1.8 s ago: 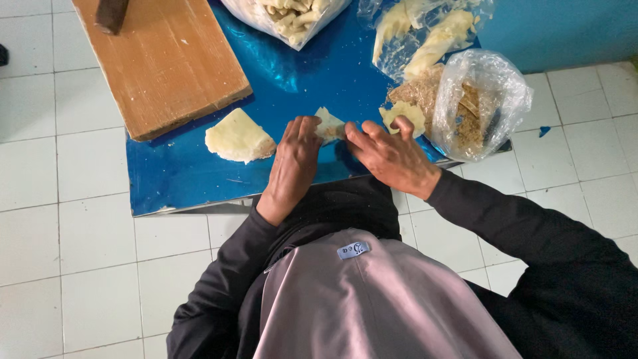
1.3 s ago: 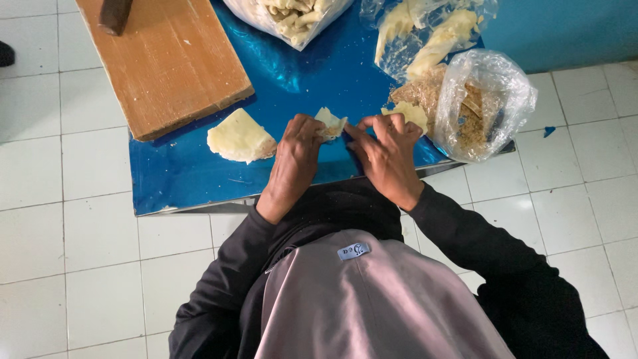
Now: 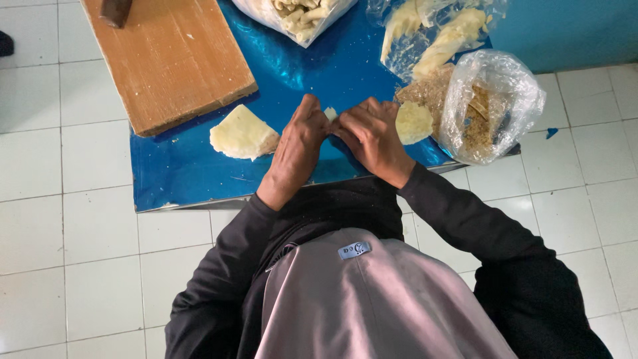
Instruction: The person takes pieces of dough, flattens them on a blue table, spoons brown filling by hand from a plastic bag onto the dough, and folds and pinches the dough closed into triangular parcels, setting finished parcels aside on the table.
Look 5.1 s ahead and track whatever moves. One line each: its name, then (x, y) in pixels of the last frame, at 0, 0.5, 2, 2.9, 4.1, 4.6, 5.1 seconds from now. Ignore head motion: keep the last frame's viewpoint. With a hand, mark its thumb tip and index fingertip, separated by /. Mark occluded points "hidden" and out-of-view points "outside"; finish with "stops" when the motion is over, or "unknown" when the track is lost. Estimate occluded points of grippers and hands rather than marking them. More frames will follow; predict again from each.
thin pale dough wrapper: (331, 119) (331, 116) (331, 107) (327, 121) (317, 127) hidden hidden
left hand: (330, 127)/(323, 128) (326, 124)/(321, 126) (317, 116)/(321, 103) (268, 126)/(271, 110) (312, 132)/(311, 123) (193, 137)/(188, 119) (229, 141)/(207, 122)
right hand: (334, 132)/(337, 131) (335, 124)/(335, 125) (343, 114)/(337, 105) (338, 127)/(332, 119) (326, 138)/(330, 103) (257, 108)/(242, 62) (245, 125)/(229, 86)

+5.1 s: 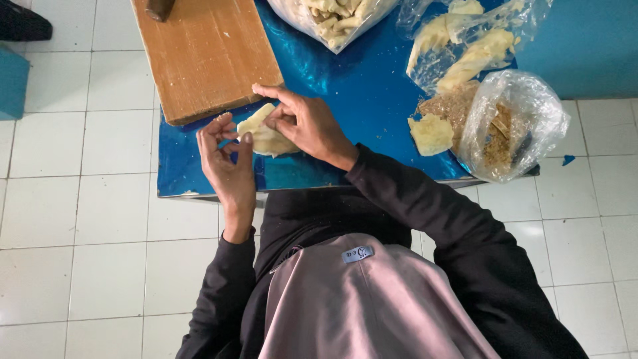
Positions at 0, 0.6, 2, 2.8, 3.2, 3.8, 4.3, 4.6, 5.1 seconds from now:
thin pale dough wrapper: (261, 128) (317, 104) (361, 133) (354, 133) (357, 130) (356, 135) (357, 133) (354, 135) (360, 133)
left hand: (250, 137)/(231, 118) (259, 136)/(231, 109) (362, 139)/(346, 130) (334, 162)/(342, 133) (349, 157)/(346, 128) (347, 168)/(344, 141) (347, 168)/(346, 143) stops
right hand: (267, 124)/(256, 85) (325, 91)/(324, 51) (525, 146)/(494, 141) (454, 132)/(435, 112) (370, 152)/(352, 121) (388, 143)/(370, 130) (373, 106)/(372, 108) (375, 134)/(364, 121) (378, 121)/(383, 109)

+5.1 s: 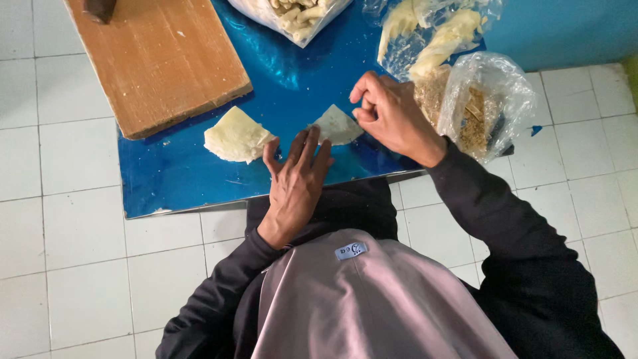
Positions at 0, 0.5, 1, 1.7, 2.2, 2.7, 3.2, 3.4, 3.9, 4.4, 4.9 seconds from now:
left hand: (328, 162)/(325, 141) (318, 144)/(306, 128) (321, 143)/(309, 125) (326, 155)/(322, 135) (312, 144)/(302, 135) (310, 139)/(311, 125) (315, 138)/(310, 120) (322, 135)/(317, 117) (325, 140)/(325, 124) (320, 134)/(325, 124) (328, 146)/(328, 135)
right hand: (353, 113)/(357, 100) (398, 50)/(392, 53) (420, 39)/(396, 49) (361, 117)/(332, 107) (481, 116)/(470, 119) (457, 134)/(453, 131) (379, 121)/(381, 119) (331, 133)/(330, 132) (362, 158)/(340, 138) (372, 154)/(353, 135) (350, 138)/(342, 127)

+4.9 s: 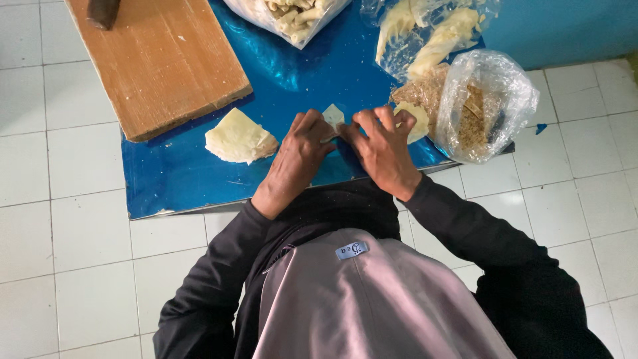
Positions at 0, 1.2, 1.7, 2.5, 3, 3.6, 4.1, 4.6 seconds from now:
thin pale dough wrapper: (333, 122) (331, 118) (331, 117) (326, 109) (326, 105) hidden hidden hidden
thin pale dough wrapper: hidden hidden hidden hidden hidden (234, 139) (233, 129) (240, 126)
left hand: (328, 146)/(329, 136) (327, 123)/(326, 121) (324, 126)/(324, 118) (309, 123)/(313, 102) (224, 140)/(223, 126) (212, 144)/(212, 129) (231, 137)/(216, 134) (232, 134)/(221, 135)
right hand: (351, 139)/(342, 127) (337, 125)/(335, 125) (337, 125)/(336, 118) (359, 117)/(332, 102) (334, 108)/(320, 78) (243, 136)/(233, 114) (247, 131)/(248, 126) (254, 118)/(254, 123)

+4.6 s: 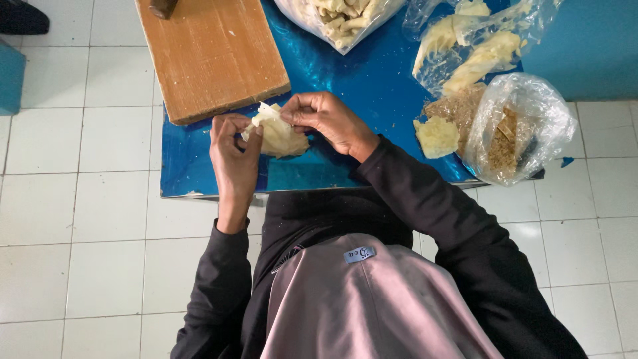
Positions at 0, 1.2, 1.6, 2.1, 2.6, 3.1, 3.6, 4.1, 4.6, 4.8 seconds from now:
thin pale dough wrapper: (270, 122) (355, 134) (356, 134) (357, 134) (354, 135) (353, 135) (355, 136) (355, 136) (355, 135) (350, 134)
left hand: (261, 129)/(251, 129) (332, 161)/(336, 136) (351, 174)/(355, 147) (350, 173)/(354, 150) (351, 174)/(355, 150) (352, 175)/(354, 150) (337, 154)/(323, 143) (333, 145)/(332, 139) (334, 142)/(333, 134) (341, 141)/(337, 133)
right hand: (284, 117)/(283, 121) (358, 155)/(346, 137) (453, 51)/(435, 59) (459, 63)/(426, 65) (381, 134)/(355, 121) (379, 140)/(350, 121) (519, 129)/(504, 136) (489, 152)/(489, 150) (384, 131)/(387, 134) (350, 140)/(353, 140)

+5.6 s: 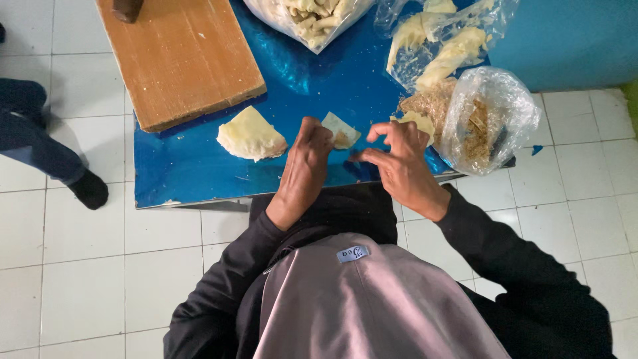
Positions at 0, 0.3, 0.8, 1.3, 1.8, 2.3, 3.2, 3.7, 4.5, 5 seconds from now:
thin pale dough wrapper: (340, 133) (339, 131) (333, 130) (333, 128) (332, 126) (334, 126) (327, 117) (326, 108) hidden hidden
left hand: (328, 146)/(331, 140) (326, 144)/(328, 137) (333, 155)/(329, 141) (323, 131)/(327, 130) (329, 136)/(326, 135) (326, 135)/(327, 131) (289, 130)/(288, 118) (237, 137)/(233, 128) (230, 125)/(226, 128) (252, 133)/(235, 122)
right hand: (378, 162)/(352, 157) (379, 157)/(358, 139) (345, 143)/(345, 137) (344, 132)/(343, 128) (339, 144)/(338, 137) (339, 136)/(341, 129) (353, 123)/(327, 105) (332, 108)/(320, 76) (251, 142)/(253, 128) (270, 107)/(265, 112)

